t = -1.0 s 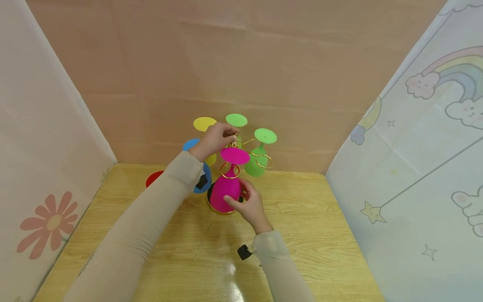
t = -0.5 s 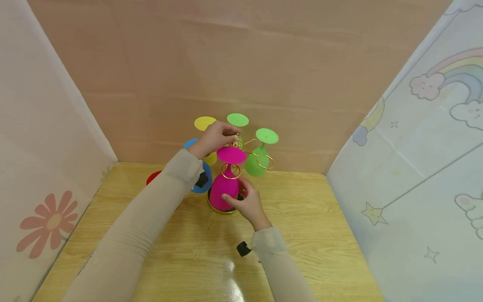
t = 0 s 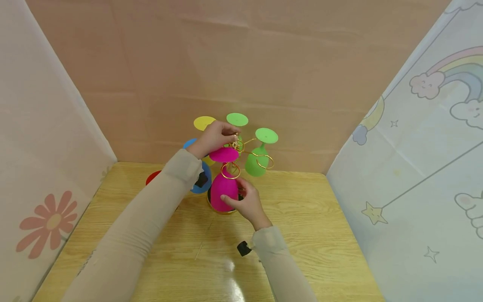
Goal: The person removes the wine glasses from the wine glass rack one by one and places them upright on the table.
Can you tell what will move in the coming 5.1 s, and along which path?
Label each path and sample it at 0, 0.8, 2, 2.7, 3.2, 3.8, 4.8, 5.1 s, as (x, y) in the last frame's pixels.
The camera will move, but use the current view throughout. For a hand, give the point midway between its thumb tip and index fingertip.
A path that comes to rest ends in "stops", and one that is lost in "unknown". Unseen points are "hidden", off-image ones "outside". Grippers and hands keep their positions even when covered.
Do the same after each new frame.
pink plastic wine glass: (224, 182) (224, 190) (227, 200) (230, 213) (229, 215) (227, 217) (228, 211) (229, 211)
left hand: (241, 134) (242, 134) (242, 134) (242, 134) (242, 134) (243, 135) (235, 135) (224, 147)
right hand: (229, 187) (227, 195) (232, 205) (235, 217) (235, 220) (236, 222) (238, 215) (239, 215)

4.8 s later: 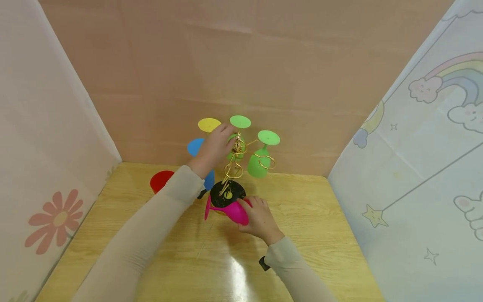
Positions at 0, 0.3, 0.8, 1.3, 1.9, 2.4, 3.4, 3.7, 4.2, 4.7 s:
left hand: (239, 136) (227, 147) (208, 171) (216, 199) (227, 207) (233, 210) (229, 214) (225, 215) (222, 216) (218, 215)

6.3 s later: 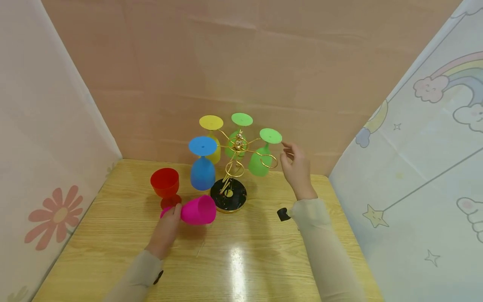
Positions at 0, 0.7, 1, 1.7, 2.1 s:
pink plastic wine glass: (193, 211) (182, 213) (174, 213) (158, 214) hidden
left hand: (184, 215) (175, 220) (169, 219) (162, 223) unknown
right hand: (286, 147) (260, 133) (248, 133) (241, 132) unknown

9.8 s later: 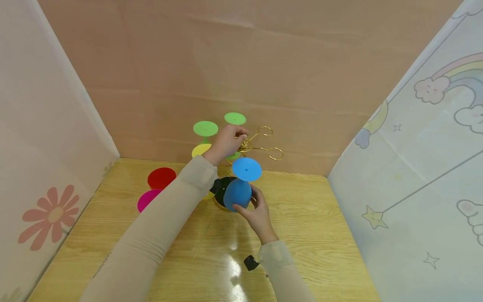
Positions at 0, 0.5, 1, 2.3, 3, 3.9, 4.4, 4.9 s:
blue plastic wine glass: (240, 186) (239, 186) (239, 183) (236, 184) (235, 189) (236, 200) (238, 207) (240, 214)
right hand: (244, 196) (243, 196) (243, 193) (241, 193) (240, 196) (242, 207) (245, 215) (248, 222)

